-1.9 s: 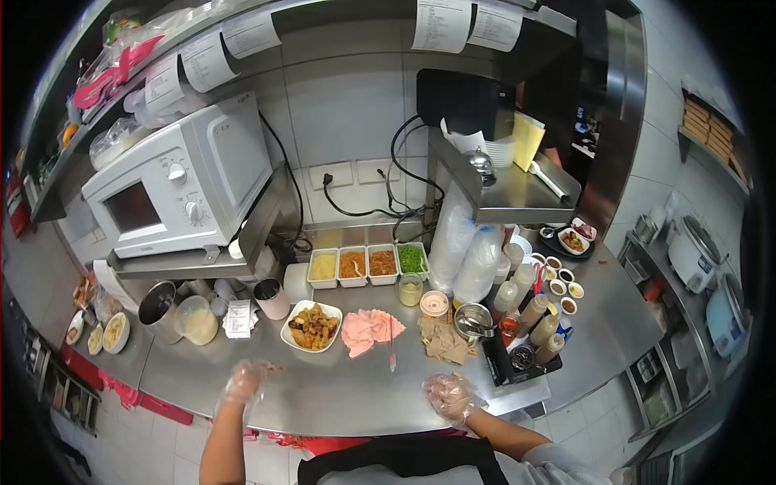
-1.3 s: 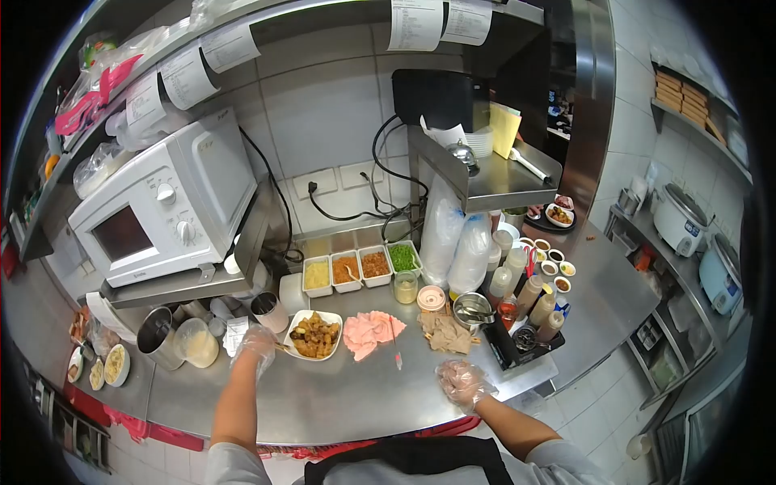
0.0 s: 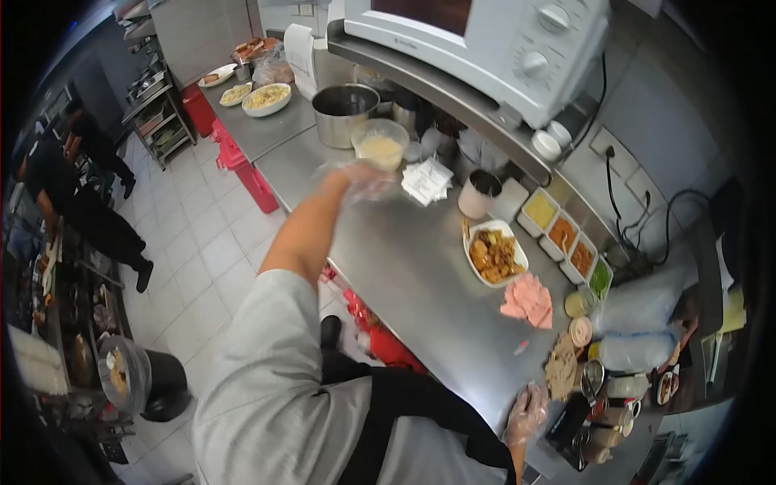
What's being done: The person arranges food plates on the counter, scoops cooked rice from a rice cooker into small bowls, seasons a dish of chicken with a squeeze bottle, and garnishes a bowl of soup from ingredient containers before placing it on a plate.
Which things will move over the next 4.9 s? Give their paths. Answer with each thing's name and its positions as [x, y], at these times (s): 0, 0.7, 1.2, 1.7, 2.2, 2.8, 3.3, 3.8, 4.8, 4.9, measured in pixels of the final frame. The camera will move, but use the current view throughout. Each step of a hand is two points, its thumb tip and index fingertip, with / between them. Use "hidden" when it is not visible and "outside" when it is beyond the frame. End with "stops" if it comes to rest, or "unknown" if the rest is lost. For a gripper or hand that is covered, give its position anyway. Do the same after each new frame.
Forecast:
square white dish of fried chicken: [495, 253] [495, 253] [495, 253] [492, 257] [461, 388] outside outside outside [651, 417] [651, 417]
large round bowl of fried rice: [267, 98] [267, 98] [267, 98] [321, 228] [365, 304] [427, 443] outside [606, 483] [633, 458] [635, 454]
wooden clothespin: [466, 228] [466, 228] [466, 228] [459, 239] [415, 380] outside outside outside [656, 426] [656, 426]
left hand: [388, 175]/[384, 188] [326, 83]/[330, 85] [309, 111]/[318, 112] [309, 250]/[326, 243] [327, 340]/[344, 327] [386, 467]/[397, 457] outside outside/[599, 481] [632, 472]/[632, 455] [633, 467]/[631, 453]
right hand: [524, 397]/[531, 388] [405, 303]/[420, 287] [481, 284]/[493, 300] [483, 278]/[486, 275] [432, 412]/[444, 407] outside outside outside [642, 427]/[642, 422] [656, 430]/[659, 423]

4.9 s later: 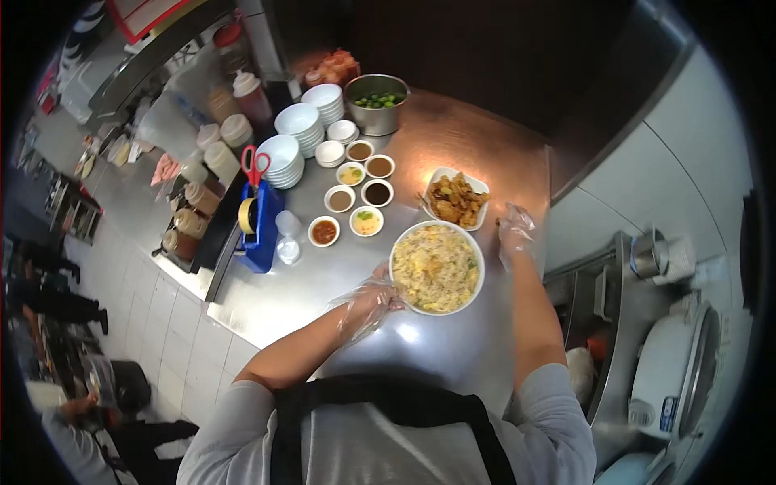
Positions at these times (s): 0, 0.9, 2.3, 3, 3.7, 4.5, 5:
wooden clothespin: [498, 223] [313, 310] [313, 310] [313, 310] [313, 310] [313, 310] hidden
small pale blue bowl: [278, 154] [274, 154] [265, 303] [382, 359] [556, 467] [600, 455] [600, 455]
small pale blue bowl: hidden hidden [276, 158] [276, 158] [298, 156] [609, 442] [608, 430]
left hand: [409, 293]/[401, 265] [286, 166]/[286, 164] [248, 278]/[280, 291] [291, 181]/[291, 168] [260, 141]/[281, 134] [588, 444]/[591, 441] [603, 420]/[613, 406]
right hand: [508, 219]/[511, 207] [330, 338]/[327, 333] [242, 332]/[250, 308] [357, 390]/[361, 383] [540, 469]/[549, 468] unknown

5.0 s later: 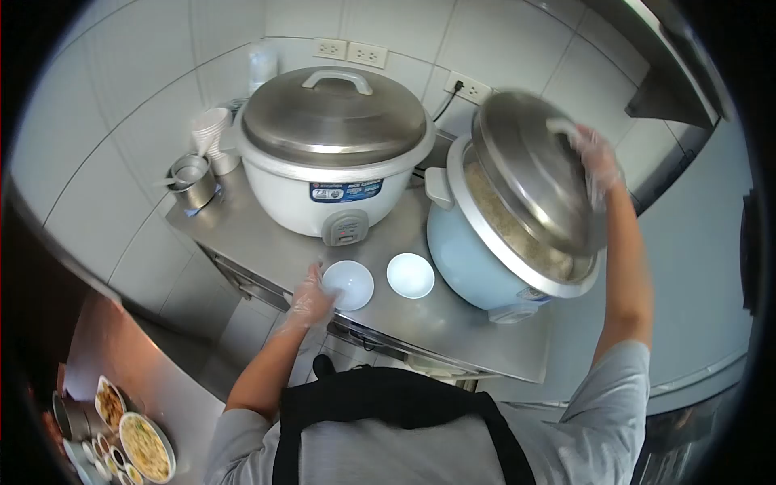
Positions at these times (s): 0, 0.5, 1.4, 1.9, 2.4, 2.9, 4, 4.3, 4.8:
small pale blue bowl: [347, 285] [248, 293] [174, 323] [172, 322] [178, 310] [326, 229] [513, 168] [520, 171] [510, 165]
steel rice cooker lid: [538, 170] [359, 85] [345, 85] stops
white plastic rice paddle: [170, 182] [170, 182] [170, 182] [170, 182] hidden hidden hidden [539, 254] [520, 254]
left hand: [333, 290]/[321, 270] [246, 301]/[252, 289] [161, 336]/[172, 318] [161, 336]/[170, 317] [160, 321]/[174, 304] [278, 265]/[309, 217] [505, 174]/[476, 146] [515, 168]/[487, 146] [504, 147]/[490, 146]
right hand: [575, 136]/[573, 127] [394, 49]/[391, 45] [195, 146]/[195, 144] [186, 134]/[187, 132] [394, 7]/[411, 8] [546, 167]/[546, 167] [542, 192]/[540, 191] [557, 236]/[558, 235] [542, 249]/[533, 239]

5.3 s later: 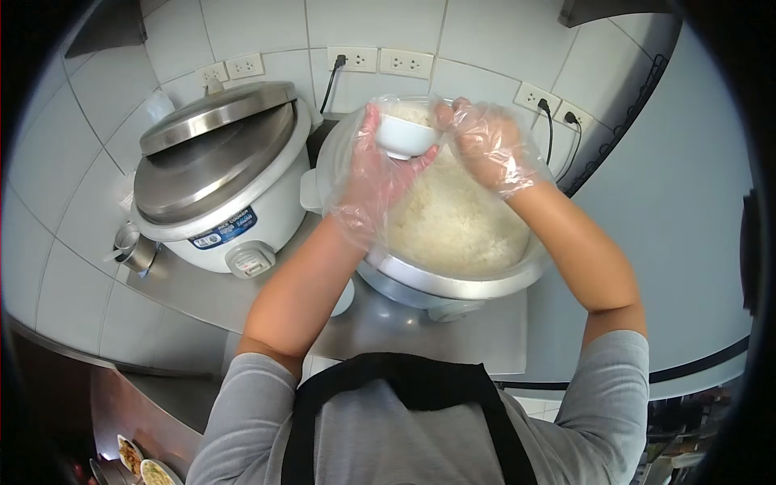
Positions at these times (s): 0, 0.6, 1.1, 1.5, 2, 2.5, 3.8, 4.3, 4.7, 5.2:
small pale blue bowl: [406, 130] [356, 134] [341, 127] [349, 128] [381, 134] [375, 137] [372, 135] [380, 133] [367, 130] [370, 120]
white plastic rice paddle: [420, 113] [446, 120] [430, 169] [414, 215] [399, 114] [389, 118] [395, 126] [389, 119] [400, 102] [396, 119]
left hand: [367, 103]/[401, 104] [310, 115]/[354, 110] [280, 123]/[334, 107] [290, 118]/[342, 108] [340, 108]/[384, 109] [341, 117]/[384, 112] [338, 110]/[387, 115] [342, 109]/[395, 118] [335, 109]/[382, 106] [342, 112]/[383, 102]
right hand: [460, 121]/[447, 111] [467, 110]/[464, 105] [428, 179]/[431, 179] [434, 223]/[436, 222] [442, 134]/[434, 114] [449, 122]/[438, 110] [456, 149]/[433, 122] [455, 158]/[411, 131] [454, 145]/[426, 108] [409, 172]/[425, 134]

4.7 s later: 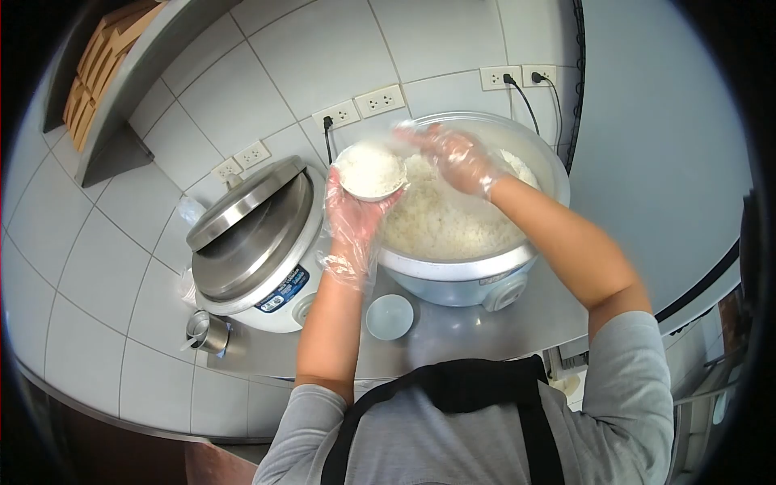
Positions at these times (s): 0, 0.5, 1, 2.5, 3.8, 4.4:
small pale blue bowl: [370, 171] [369, 162] [384, 187] [287, 469] outside outside
white plastic rice paddle: [378, 139] [386, 153] [384, 162] [245, 464] [156, 403] [425, 148]
left hand: [329, 166]/[365, 149] [336, 167]/[365, 145] [341, 178]/[388, 165] outside [307, 460]/[325, 456] [378, 328]/[371, 314]
right hand: [431, 154]/[396, 136] [409, 191]/[408, 155] [428, 146]/[403, 146] [276, 475]/[269, 474] [175, 420]/[174, 411] [435, 131]/[436, 129]

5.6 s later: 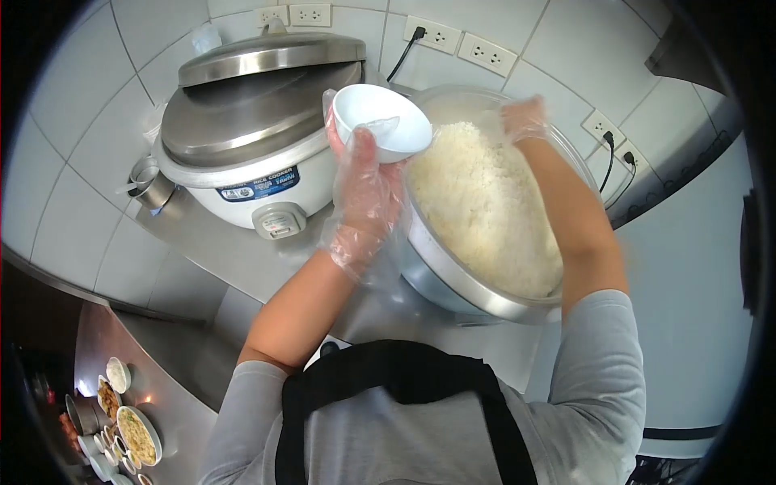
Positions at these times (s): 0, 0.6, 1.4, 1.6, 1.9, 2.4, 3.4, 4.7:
small pale blue bowl: [381, 124] [400, 129] [522, 157] [526, 138] [509, 140] [459, 120] [464, 135] [478, 145]
white plastic rice paddle: [490, 124] [508, 121] [545, 118] [526, 105] [508, 87] [495, 98] [466, 122] [491, 121]
left hand: [361, 133]/[339, 101] [406, 136]/[343, 98] [467, 104]/[504, 122] [470, 94]/[507, 108] [454, 88]/[490, 104] [375, 87]/[441, 86] [412, 90]/[466, 107] [420, 92]/[480, 111]
right hand: [503, 120]/[502, 118] [453, 171]/[450, 173] [570, 150]/[563, 124] [564, 142]/[553, 110] [557, 129]/[537, 101] [460, 165]/[457, 157] [501, 172]/[492, 132] [532, 156]/[520, 123]

